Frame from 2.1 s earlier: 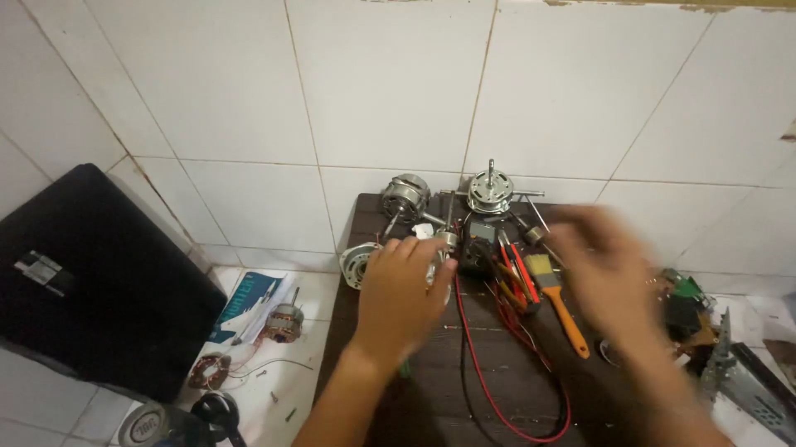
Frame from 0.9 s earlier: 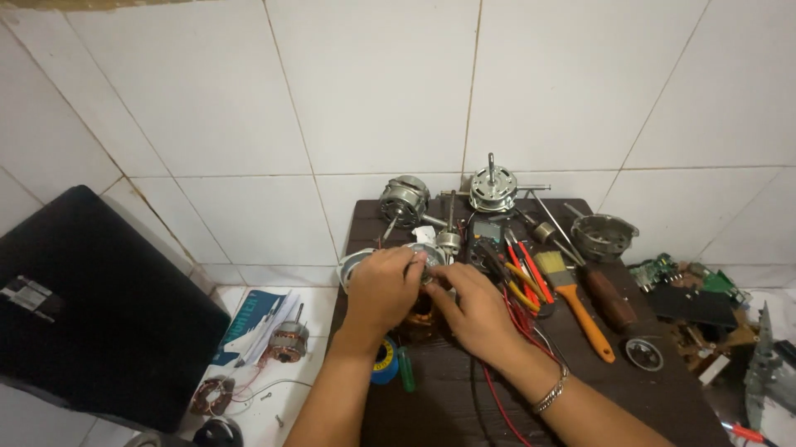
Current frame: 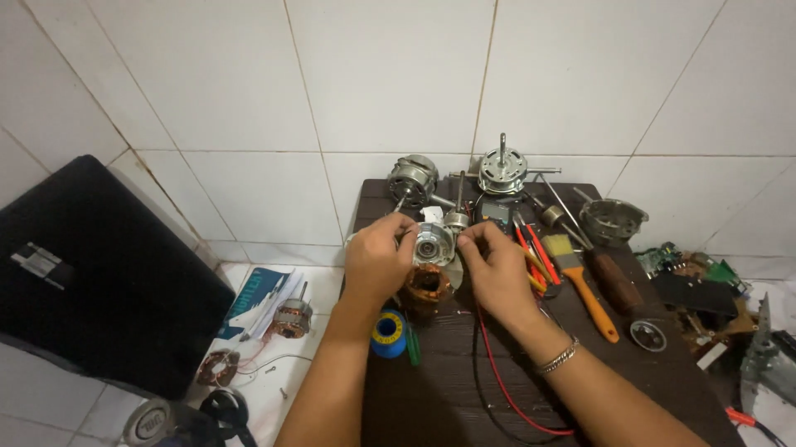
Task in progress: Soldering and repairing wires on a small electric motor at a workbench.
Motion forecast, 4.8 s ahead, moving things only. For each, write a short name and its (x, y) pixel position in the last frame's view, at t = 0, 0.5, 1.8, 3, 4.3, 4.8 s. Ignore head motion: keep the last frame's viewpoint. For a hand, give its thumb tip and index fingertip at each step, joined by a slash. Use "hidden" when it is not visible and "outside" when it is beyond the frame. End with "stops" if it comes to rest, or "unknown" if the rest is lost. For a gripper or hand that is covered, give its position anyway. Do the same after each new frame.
red utility knife: (542, 253) (542, 253) (542, 253) (536, 238) (572, 178) (488, 242)
left hand: (415, 230)/(412, 229) (411, 243)/(399, 237) (413, 279)/(412, 281) (418, 275)/(416, 276) (404, 265)/(406, 260) (416, 271)/(413, 266)
right hand: (463, 239)/(461, 239) (443, 260)/(435, 253) (428, 276)/(420, 276) (541, 237)/(538, 233) (574, 199)/(581, 182) (479, 256)/(471, 233)

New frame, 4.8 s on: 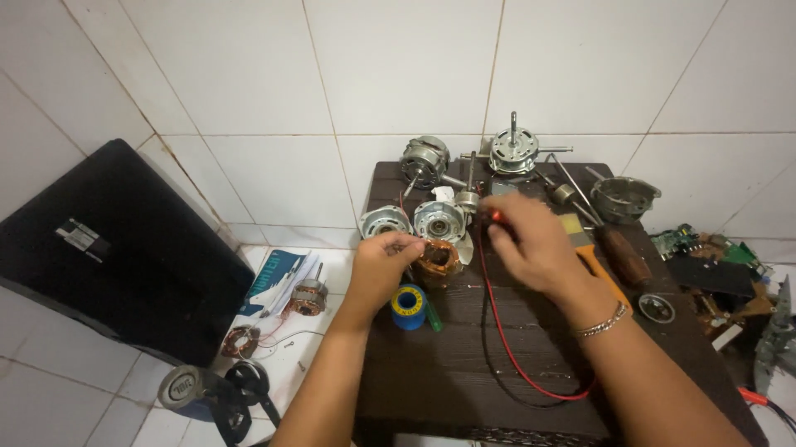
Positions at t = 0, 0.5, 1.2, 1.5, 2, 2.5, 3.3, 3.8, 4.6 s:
red utility knife: (496, 216) (497, 236) (496, 233) (496, 234) (498, 235) (497, 233) (494, 230) (502, 230) (496, 236)
right hand: (487, 230)/(480, 208) (456, 255)/(453, 245) (457, 245)/(452, 236) (456, 252)/(454, 244) (457, 247)/(449, 235) (454, 245)/(451, 236) (451, 249)/(447, 237) (460, 237)/(454, 226) (449, 249)/(441, 238)

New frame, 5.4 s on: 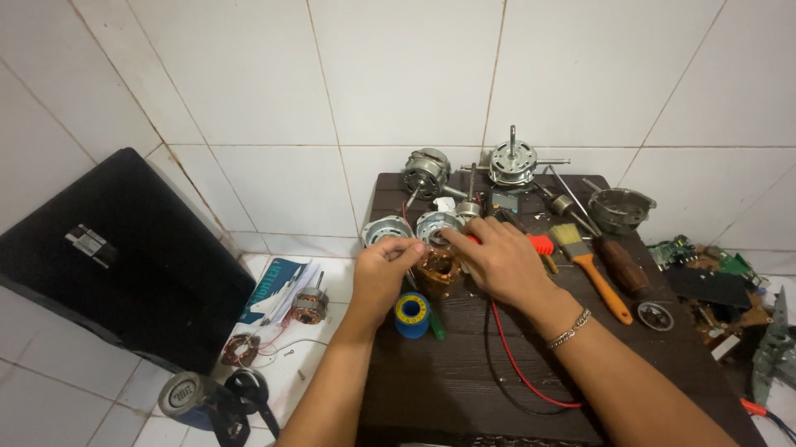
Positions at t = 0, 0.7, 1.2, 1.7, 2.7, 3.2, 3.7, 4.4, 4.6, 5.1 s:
red utility knife: (500, 241) (550, 222) (566, 220) (536, 233) (506, 245) (498, 248) (496, 249) (501, 246) (502, 244) (492, 246)
left hand: (424, 244)/(423, 240) (375, 236)/(377, 231) (430, 257)/(426, 249) (434, 263)/(431, 257) (427, 252)/(424, 252) (425, 251)/(424, 250) (427, 252)/(426, 249) (413, 239)/(418, 243) (421, 256)/(425, 250) (425, 257)/(425, 247)
right hand: (455, 251)/(444, 234) (508, 206)/(507, 191) (529, 201)/(526, 190) (491, 222)/(489, 211) (463, 241)/(458, 230) (455, 255)/(450, 246) (450, 249)/(446, 245) (456, 249)/(451, 240) (458, 247)/(454, 240) (445, 254)/(441, 250)

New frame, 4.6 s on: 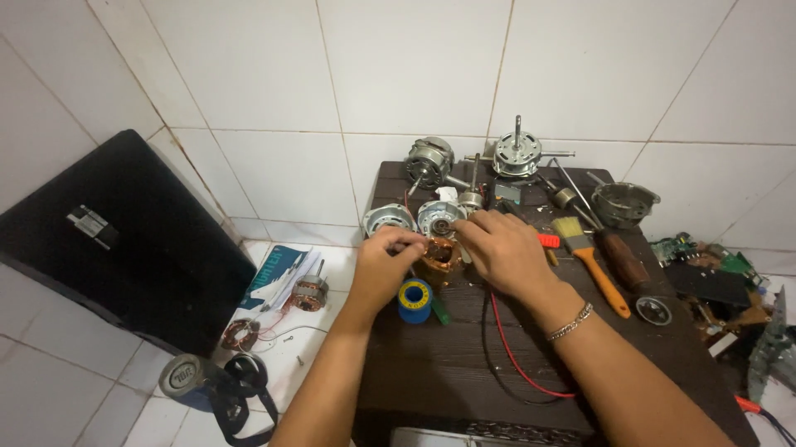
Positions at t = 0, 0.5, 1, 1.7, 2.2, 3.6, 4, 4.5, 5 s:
left hand: (424, 245)/(427, 240) (427, 247)/(428, 237) (431, 245)/(429, 234) (404, 232)/(411, 214) (388, 213)/(412, 214) (391, 215)/(410, 208) (394, 218)/(419, 219) (389, 214)/(418, 216) (388, 213)/(415, 214)
right hand: (461, 237)/(457, 230) (448, 244)/(444, 240) (449, 239)/(443, 235) (453, 237)/(448, 229) (452, 240)/(445, 233) (457, 236)/(452, 226) (457, 251)/(453, 247) (458, 246)/(453, 240) (454, 243)/(450, 231)

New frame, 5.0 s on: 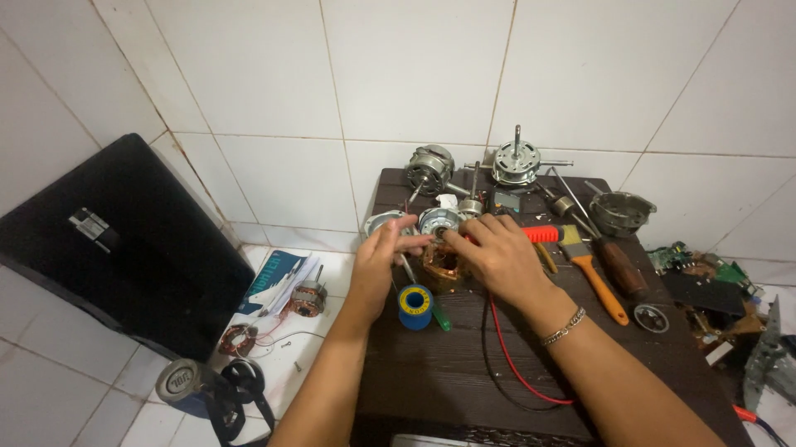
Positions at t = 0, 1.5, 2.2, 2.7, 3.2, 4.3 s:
left hand: (390, 218)/(416, 220) (432, 251)/(433, 244) stops

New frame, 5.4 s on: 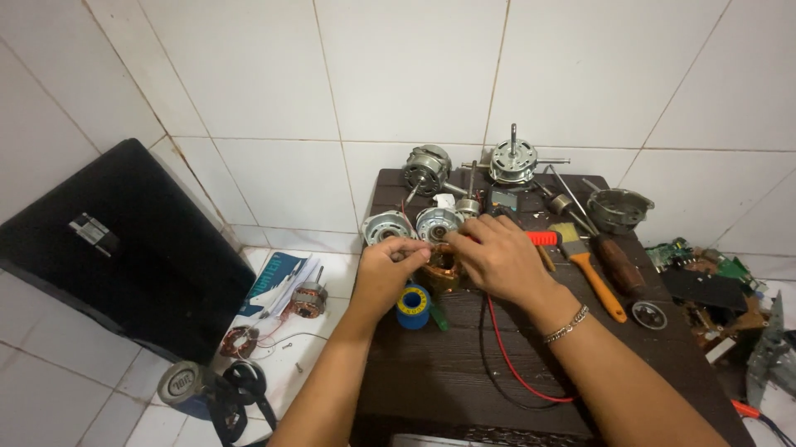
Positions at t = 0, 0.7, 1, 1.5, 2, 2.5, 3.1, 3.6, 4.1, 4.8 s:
right hand: (456, 249)/(451, 242) (452, 250)/(448, 246) (451, 247)/(447, 245) (456, 247)/(449, 238) (463, 238)/(456, 232) (452, 249)/(445, 246) (458, 239)/(451, 232) (466, 239)/(459, 232) (447, 256)/(444, 246) (435, 251)/(442, 254)

